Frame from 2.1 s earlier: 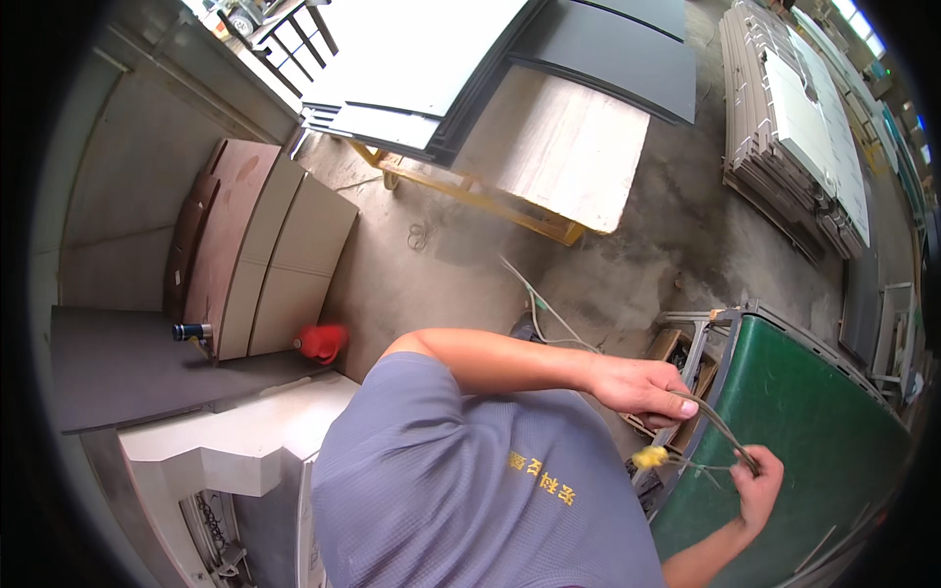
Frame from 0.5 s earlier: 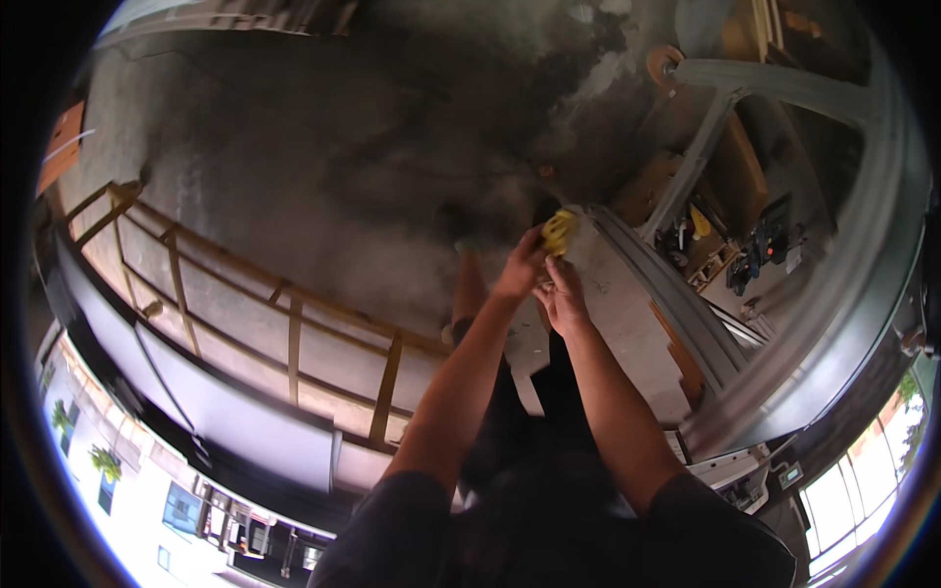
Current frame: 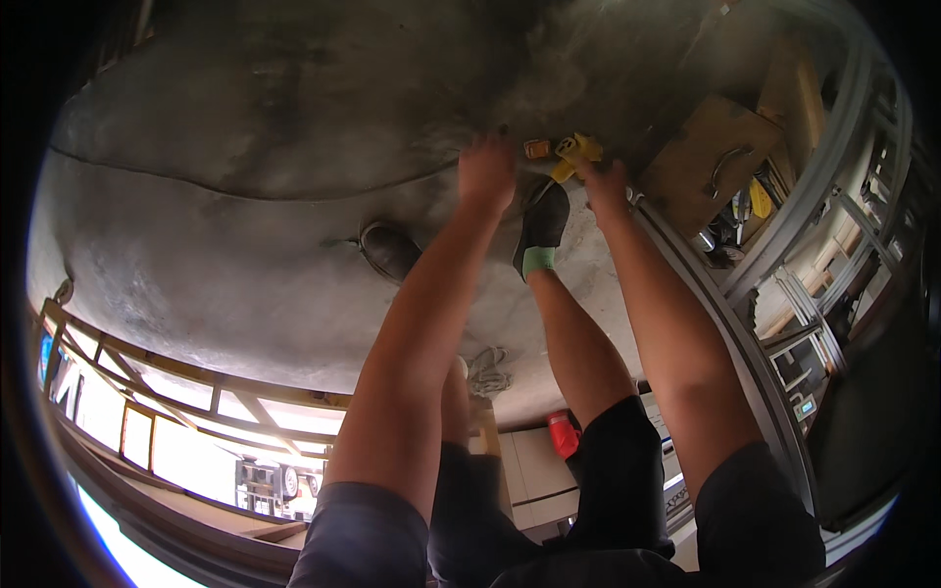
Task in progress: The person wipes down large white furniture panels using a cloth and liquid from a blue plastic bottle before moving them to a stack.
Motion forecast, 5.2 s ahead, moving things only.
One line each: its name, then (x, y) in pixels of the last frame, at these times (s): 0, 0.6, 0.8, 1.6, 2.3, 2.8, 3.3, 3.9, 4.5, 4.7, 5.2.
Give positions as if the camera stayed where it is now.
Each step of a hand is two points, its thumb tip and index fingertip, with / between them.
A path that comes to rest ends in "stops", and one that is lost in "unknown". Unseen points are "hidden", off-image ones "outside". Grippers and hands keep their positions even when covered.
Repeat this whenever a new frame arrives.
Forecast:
yellow power socket with cord: (578, 151) (562, 135) (553, 131) (581, 124) hidden hidden hidden hidden hidden hidden hidden
orange and white plug with cord: (538, 148) (518, 135) (515, 132) (551, 116) hidden hidden hidden hidden hidden hidden hidden
left hand: (508, 161)/(504, 150) (523, 150)/(512, 129) (521, 144)/(509, 124) (549, 135)/(530, 91) (441, 377)/(432, 360) (155, 565)/(133, 511) unknown
right hand: (576, 160)/(602, 157) (565, 157)/(582, 113) (560, 154)/(569, 108) (593, 143)/(596, 104) (477, 433)/(478, 393) unknown

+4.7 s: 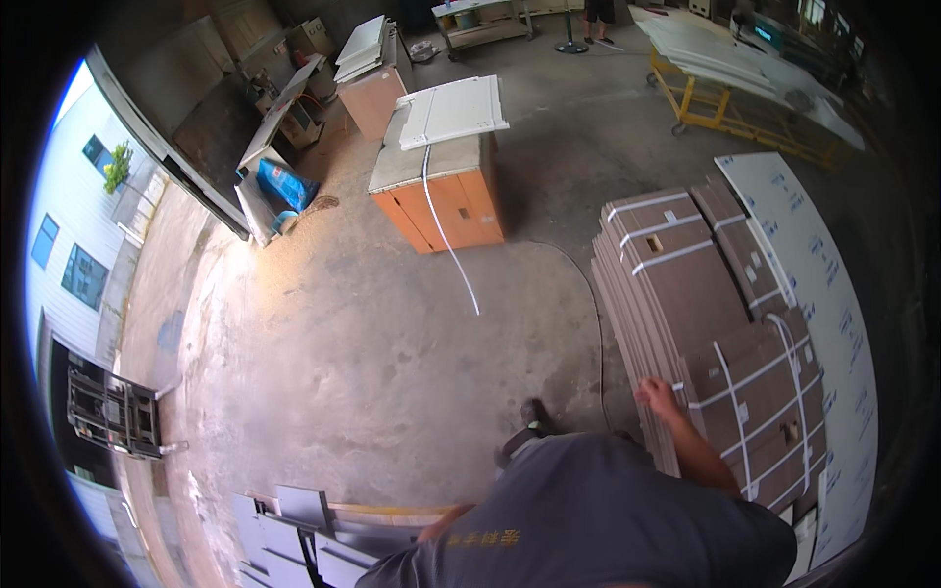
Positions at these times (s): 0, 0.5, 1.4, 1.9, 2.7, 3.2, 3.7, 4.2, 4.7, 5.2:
strapped bundle of white panels: (451, 112) (451, 112) (451, 111) (458, 107) (599, 148) (690, 220) (689, 235) (687, 233) (692, 243) (677, 249)
left hand: (472, 502)/(477, 503) (443, 244)/(442, 249) (405, 130)/(397, 143) (399, 131)/(399, 140) (541, 126)/(541, 139) (639, 174)/(632, 186) (641, 203)/(639, 197) (640, 202)/(639, 194) (625, 208)/(618, 210) (611, 211)/(597, 223)
right hand: (642, 380)/(635, 384) (624, 274)/(620, 284) (492, 111)/(504, 122) (498, 111)/(501, 124) (630, 203)/(623, 222) (705, 284)/(706, 312) (664, 305)/(681, 331) (661, 308)/(681, 333) (677, 318)/(675, 349) (671, 334)/(659, 333)

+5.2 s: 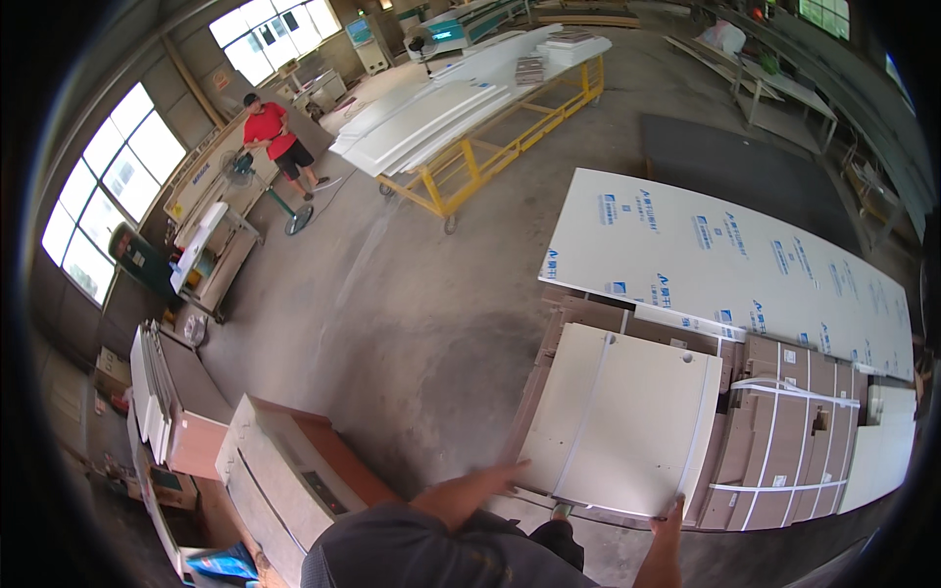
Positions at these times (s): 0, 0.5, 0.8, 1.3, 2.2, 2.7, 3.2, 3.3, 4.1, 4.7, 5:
strapped bundle of white panels: (620, 419) (638, 442) stops
left hand: (528, 462)/(522, 472) (419, 457)/(420, 451) (337, 406)/(338, 395) (270, 326)/(274, 316) (226, 341)/(229, 348) (231, 343)/(234, 348) (212, 321)/(214, 324) (209, 317)/(211, 320) (214, 227)/(216, 230) (221, 197)/(219, 197) (228, 195)/(229, 200)
right hand: (685, 495)/(670, 495) (568, 472)/(603, 473) (421, 396)/(425, 404) (232, 310)/(235, 312) (296, 278)/(303, 283) (231, 281)/(239, 286) (255, 248)/(262, 252) (255, 246)/(262, 252) (237, 200)/(242, 202) (232, 193)/(238, 197) (237, 198)/(241, 205)

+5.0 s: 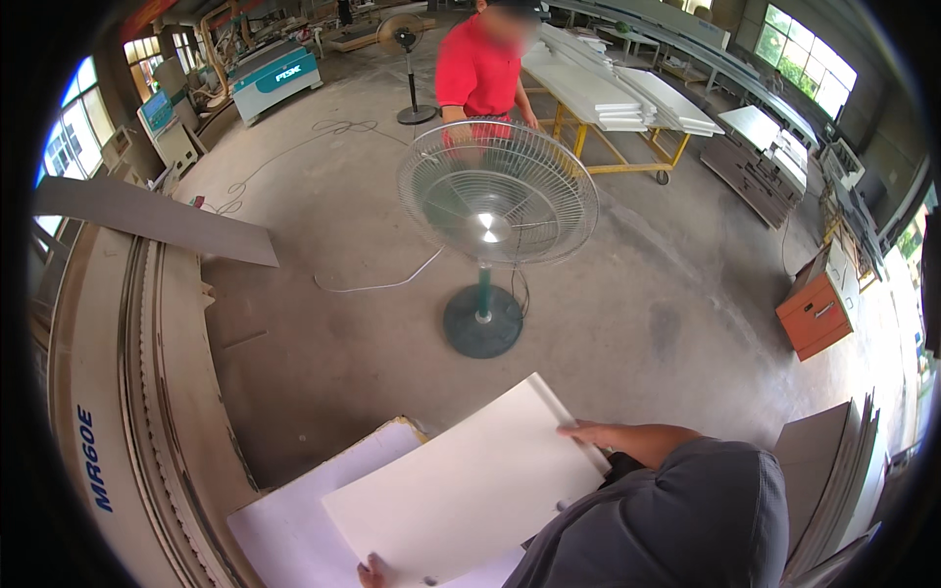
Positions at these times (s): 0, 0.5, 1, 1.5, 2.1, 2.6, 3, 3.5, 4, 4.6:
small stack of white door panels: (463, 490) (536, 455) (706, 332) (741, 241) (725, 184) (663, 123) (617, 71) (621, 79) (643, 105) hidden
left hand: (356, 542)/(359, 549) (413, 515)/(418, 517) (596, 353)/(590, 366) (680, 201)/(672, 216) (679, 150)/(672, 162) (621, 99)/(613, 108) (585, 46)/(575, 53) (591, 72)/(588, 65) (660, 108)/(660, 105) (765, 204)/(763, 204)
right hand: (553, 432)/(557, 432) (608, 403)/(612, 417) (765, 332)/(762, 346) (804, 321)/(793, 325) (779, 255)/(770, 264) (715, 176)/(709, 186) (649, 117)/(646, 125) (635, 110)/(632, 116) (682, 189)/(680, 194) (727, 261)/(718, 265)

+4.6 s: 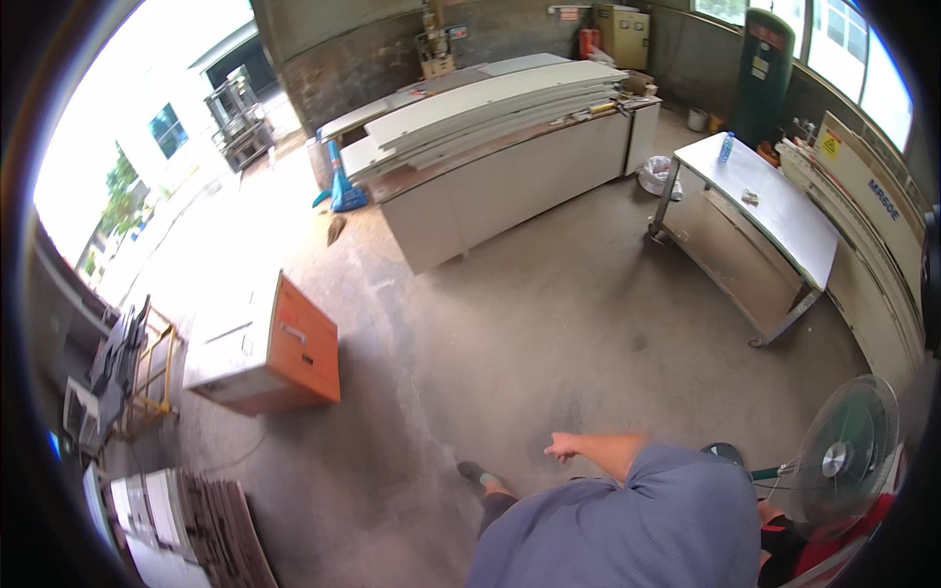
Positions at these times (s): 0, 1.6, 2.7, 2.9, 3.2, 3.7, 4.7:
blue plastic bottle: (726, 147) (726, 147) (726, 147) (726, 147) (710, 143) (680, 111) (552, 93)
beige cloth: (750, 197) (750, 197) (737, 214) (736, 212) (729, 177) (675, 112) (548, 94)
left hand: (396, 527)/(396, 529) (479, 186)/(479, 192) (667, 148)/(667, 147) (700, 150)/(696, 141) (712, 151)/(709, 144) (682, 119)/(677, 115) (558, 105)/(545, 99)
right hand: (542, 456)/(554, 457) (560, 288)/(567, 303) (722, 193)/(737, 196) (732, 200)/(739, 198) (738, 163)/(732, 162) (682, 102)/(677, 102) (556, 88)/(551, 91)

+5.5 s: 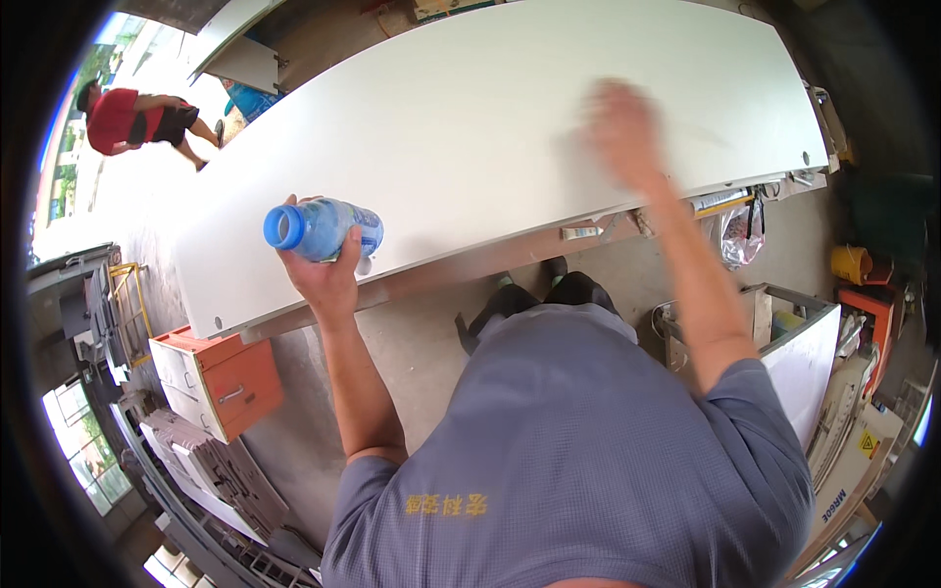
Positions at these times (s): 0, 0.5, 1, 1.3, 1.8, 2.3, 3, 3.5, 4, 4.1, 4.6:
blue plastic bottle: (326, 229) (386, 196) (514, 186) (487, 175) (343, 170) (346, 189) (500, 95) (468, 106) (485, 105) (489, 108) (510, 108)
beige cloth: (610, 125) (469, 158) (498, 138) (467, 122) (452, 192) (560, 167) (823, 127) (840, 130) (852, 127) (841, 107) outside
left hand: (358, 224)/(291, 198) (421, 218)/(387, 163) (494, 217)/(496, 171) (496, 198)/(497, 144) (376, 175)/(326, 139) (388, 195)/(357, 170) (540, 115)/(493, 87) (515, 117)/(464, 98) (529, 119)/(474, 99) (534, 123)/(476, 102) (553, 122)/(491, 103)
right hand: (573, 147)/(581, 109) (530, 153)/(508, 158) (537, 140)/(512, 121) (490, 143)/(483, 97) (471, 197)/(467, 163) (520, 214)/(531, 159) (763, 142)/(779, 123) (791, 133)/(813, 134) (805, 133)/(825, 140) (798, 114)/(819, 120) (657, 13)/outside

